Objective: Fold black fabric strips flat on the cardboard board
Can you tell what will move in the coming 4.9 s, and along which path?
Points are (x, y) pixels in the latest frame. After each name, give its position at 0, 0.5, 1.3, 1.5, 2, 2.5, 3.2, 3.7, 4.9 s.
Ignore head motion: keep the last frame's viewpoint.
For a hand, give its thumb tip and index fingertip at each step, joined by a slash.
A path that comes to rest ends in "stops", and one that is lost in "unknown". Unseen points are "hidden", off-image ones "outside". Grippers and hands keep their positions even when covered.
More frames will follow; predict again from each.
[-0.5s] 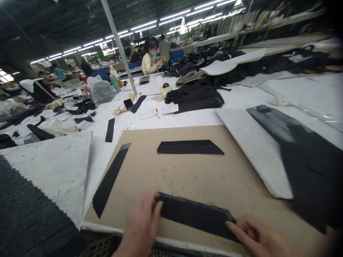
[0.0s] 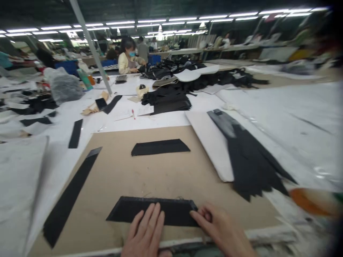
right hand: (194, 211)/(204, 223) (198, 214)/(204, 222) (218, 212)/(218, 213) (216, 223)/(215, 228) (210, 219)/(210, 223) (209, 219)/(210, 225) (207, 218)/(205, 220) (206, 226)/(204, 211) (192, 239)/(195, 204)

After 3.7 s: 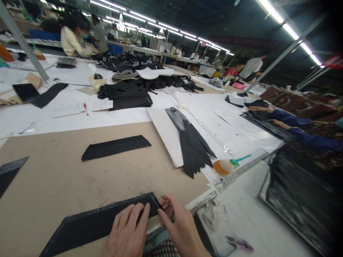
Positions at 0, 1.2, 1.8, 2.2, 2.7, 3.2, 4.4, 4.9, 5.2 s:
black fabric strip with angled ends: (106, 220) (107, 221) (107, 221) (105, 222) (108, 222) (115, 216) stops
left hand: (139, 222)/(148, 206) (137, 221)/(148, 206) (138, 221)/(149, 206) (138, 221)/(149, 206) (142, 222)/(142, 202) (44, 246)/(41, 242) (48, 239)/(44, 252) (47, 241)/(48, 239) (49, 243)/(41, 227)
right hand: (163, 210)/(161, 198) (151, 229)/(154, 195) (152, 224)/(152, 195) (156, 238)/(156, 206) (168, 222)/(158, 213) (72, 254)/(68, 238) (75, 256)/(70, 237) (77, 256)/(70, 238) (78, 254)/(71, 237)

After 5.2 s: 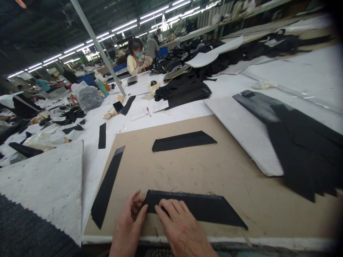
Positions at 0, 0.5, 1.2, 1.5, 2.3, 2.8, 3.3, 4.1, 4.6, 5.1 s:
left hand: (144, 204)/(138, 192) (143, 219)/(150, 203) (151, 212)/(149, 193) (154, 215)/(151, 192) (137, 217)/(136, 198) (144, 222)/(147, 207) (144, 227)/(145, 208) (143, 228)/(144, 209) (140, 222)/(144, 207) unknown
right hand: (162, 222)/(156, 206) (161, 222)/(156, 207) (159, 224)/(156, 207) (158, 224)/(156, 208) (164, 223)/(155, 207) (164, 223)/(155, 207) (159, 212)/(148, 197) (156, 216)/(144, 203) (159, 216)/(147, 200) (191, 224)/(189, 218)

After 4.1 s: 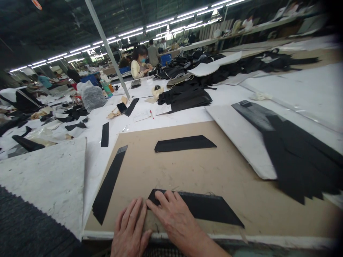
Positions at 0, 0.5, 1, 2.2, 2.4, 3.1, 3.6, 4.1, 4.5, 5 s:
right hand: (159, 213)/(148, 200) (161, 213)/(151, 197) (192, 221)/(190, 215) (243, 230)/(232, 212) (241, 229)/(232, 212) (233, 208)/(224, 198) (227, 204)/(219, 201) (227, 210)/(220, 203) (229, 217)/(221, 205) (229, 207)/(215, 194)

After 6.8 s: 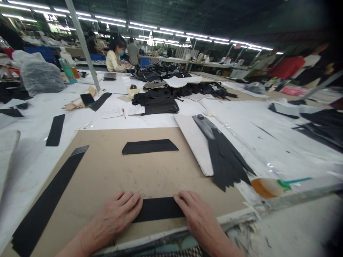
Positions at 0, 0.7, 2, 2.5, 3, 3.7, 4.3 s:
black fabric strip with angled ends: (153, 209) (144, 209) (143, 210) (138, 209) (140, 211) (142, 221) (155, 190)
left hand: (132, 210)/(143, 201) (115, 201)/(118, 196) (100, 215)/(117, 201) (94, 213)/(115, 202) (103, 204)/(110, 199) (111, 217)/(106, 224) (120, 183)/(120, 183)
right hand: (183, 207)/(172, 199) (132, 204)/(128, 198) (130, 209)/(123, 200) (175, 208)/(161, 197) (171, 204)/(164, 196) (146, 209)/(143, 213) (174, 182)/(170, 179)

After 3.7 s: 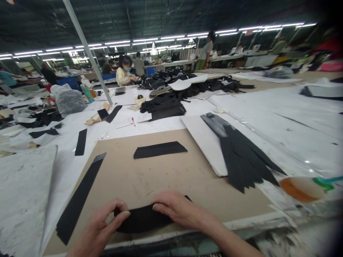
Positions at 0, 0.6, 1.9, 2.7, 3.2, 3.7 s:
black fabric strip with angled ends: (151, 216) (164, 190) (170, 190) (160, 149) (155, 153) (155, 153)
left hand: (126, 212)/(122, 219) (133, 185)/(133, 185) (147, 191)/(146, 187) (145, 145)/(142, 142) (74, 240)/(79, 237) outside
right hand: (156, 207)/(154, 211) (183, 183)/(180, 180) (194, 191)/(191, 184) (175, 143)/(175, 140) unknown

